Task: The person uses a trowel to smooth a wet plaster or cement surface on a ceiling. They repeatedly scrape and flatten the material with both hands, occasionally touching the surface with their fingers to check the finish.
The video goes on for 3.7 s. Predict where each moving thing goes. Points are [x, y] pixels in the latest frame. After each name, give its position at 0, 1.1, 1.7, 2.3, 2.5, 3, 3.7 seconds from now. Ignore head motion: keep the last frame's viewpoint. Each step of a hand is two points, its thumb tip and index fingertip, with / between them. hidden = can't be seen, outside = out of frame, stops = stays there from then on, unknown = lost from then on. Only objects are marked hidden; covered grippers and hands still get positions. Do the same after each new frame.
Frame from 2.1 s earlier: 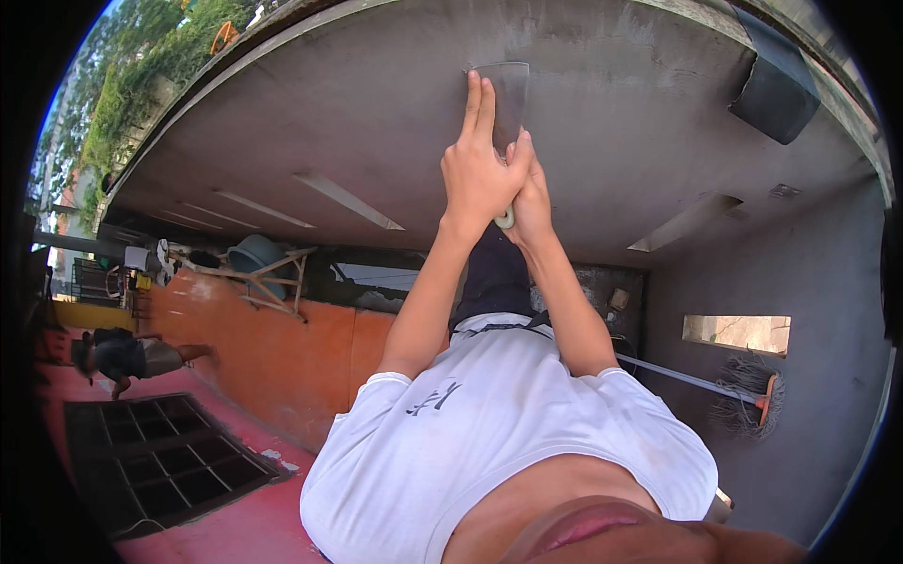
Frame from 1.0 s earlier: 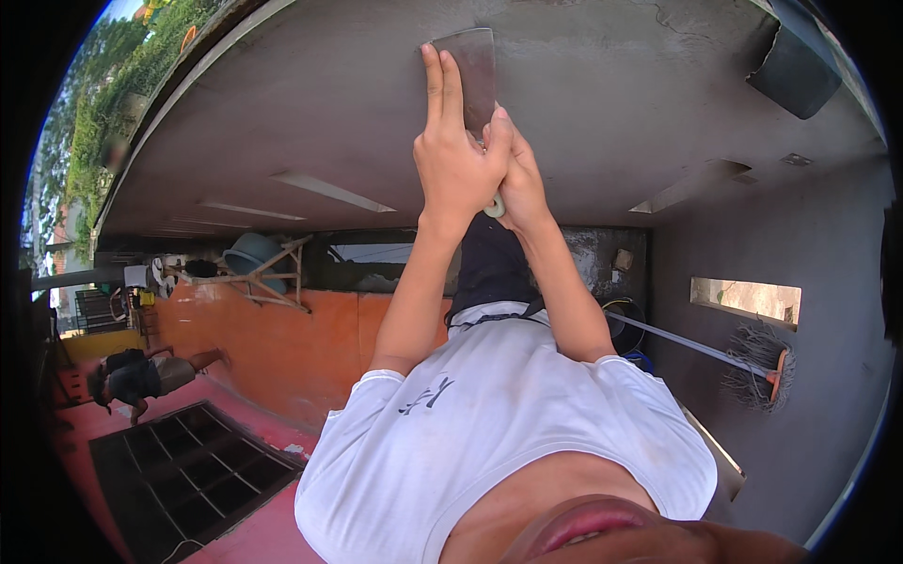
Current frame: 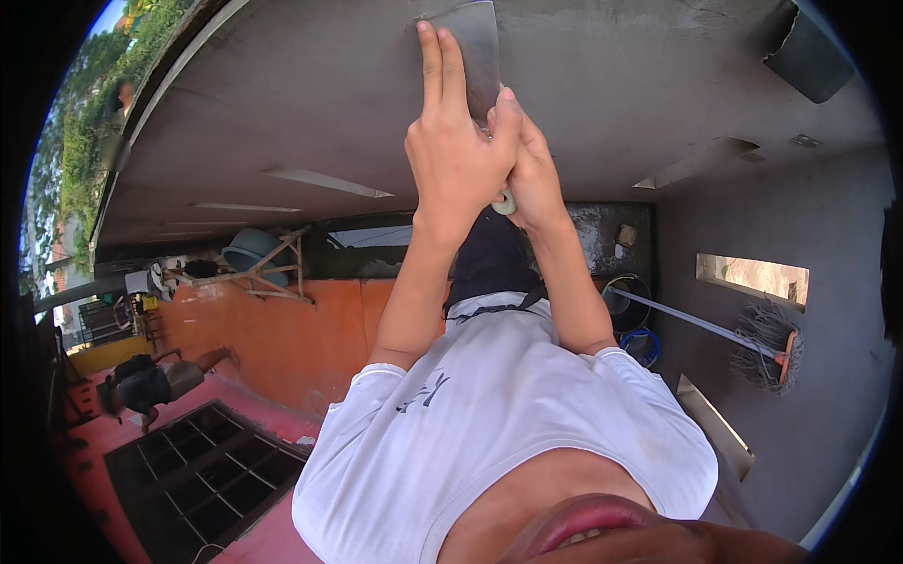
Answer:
metal scraper trowel with cream handle: [480, 85] [475, 92] [470, 69] [485, 73] [475, 72] [481, 95] [468, 84]
left hand: [507, 97]/[441, 39] [497, 105]/[446, 36] [483, 93]/[429, 14] [497, 100]/[444, 19] [485, 91]/[435, 13] [500, 112]/[447, 33] [476, 96]/[441, 25]
right hand: [502, 114]/[473, 103] [487, 119]/[477, 134] [493, 123]/[473, 112] [502, 116]/[498, 132] [493, 110]/[480, 120] [496, 124]/[481, 90] [484, 125]/[469, 87]

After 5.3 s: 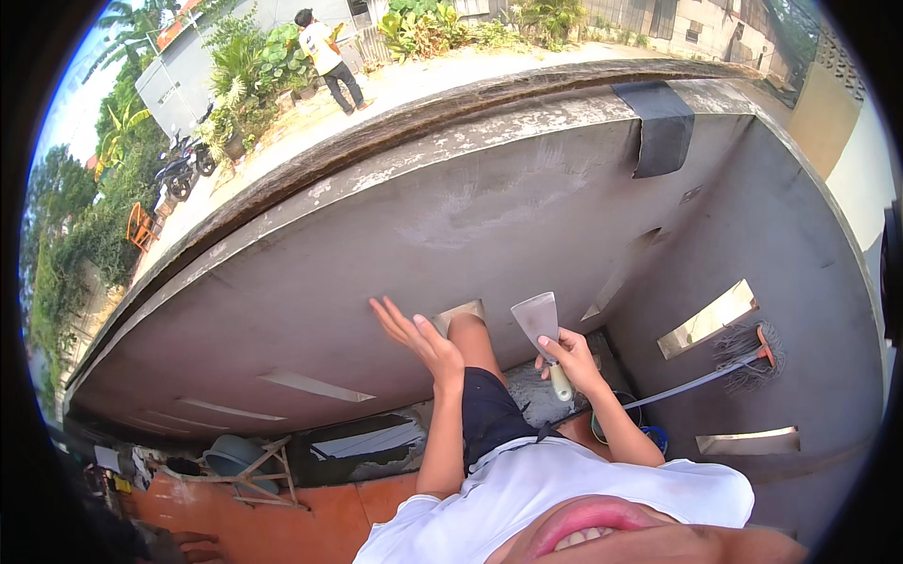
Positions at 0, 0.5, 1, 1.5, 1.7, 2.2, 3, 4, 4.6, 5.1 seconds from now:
metal scraper trowel with cream handle: [545, 340] [476, 274] [477, 283] [475, 281] [474, 282] [472, 284] [471, 286] [454, 283] [358, 391] [393, 354]
left hand: [427, 315]/[399, 294] [477, 337]/[501, 334] [487, 331]/[510, 342] [493, 326]/[514, 339] [491, 322]/[511, 336] [487, 320]/[502, 332] [486, 321]/[499, 334] [468, 315]/[487, 332] [384, 411]/[409, 409] [415, 385]/[422, 379]
right hand: [541, 339]/[536, 343] [468, 275]/[463, 268] [468, 283]/[465, 282] [464, 276]/[468, 286] [463, 274]/[466, 285] [460, 270]/[463, 282] [459, 276]/[460, 286] [449, 270]/[450, 282] [403, 299]/[375, 281] [427, 268]/[417, 232]

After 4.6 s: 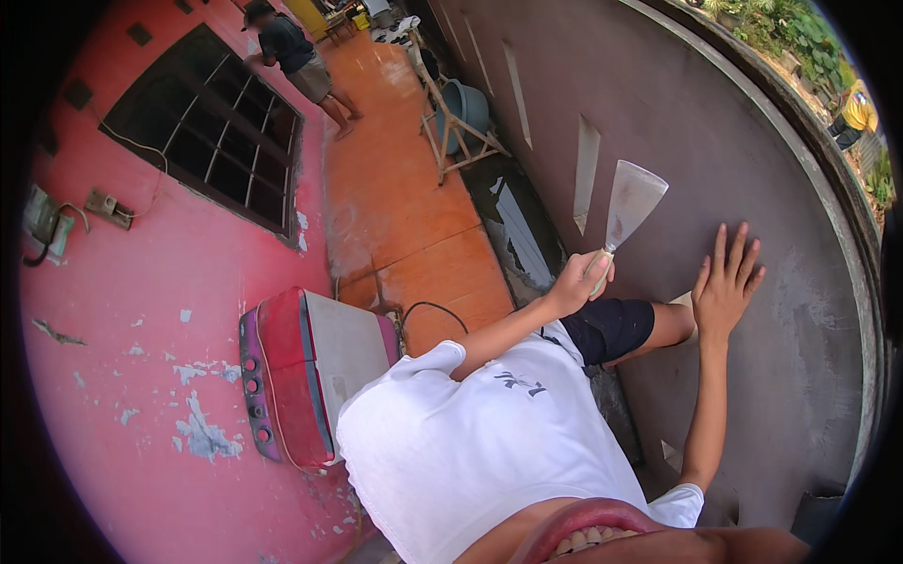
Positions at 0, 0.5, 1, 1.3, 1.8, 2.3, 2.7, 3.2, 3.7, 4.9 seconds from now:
metal scraper trowel with cream handle: [619, 226] [667, 260] [689, 307] [725, 341] [737, 338] [741, 318] [744, 314] [738, 308] [691, 330] [623, 413]
left hand: [606, 256]/[607, 281] [640, 287]/[642, 292] [650, 336]/[665, 308] [691, 375]/[706, 347] [702, 355]/[693, 378] [702, 346]/[686, 372] [708, 337]/[688, 366] [705, 333]/[696, 362] [682, 278]/[684, 266] [735, 370]/[765, 337]
right hand: [713, 261]/[727, 230] [746, 284]/[779, 270] [686, 340]/[680, 314] [727, 355]/[711, 352] [749, 325]/[731, 309] [753, 309]/[733, 292] [757, 297]/[736, 282] [746, 292]/[719, 282] [691, 331]/[672, 323] [627, 426]/[638, 405]

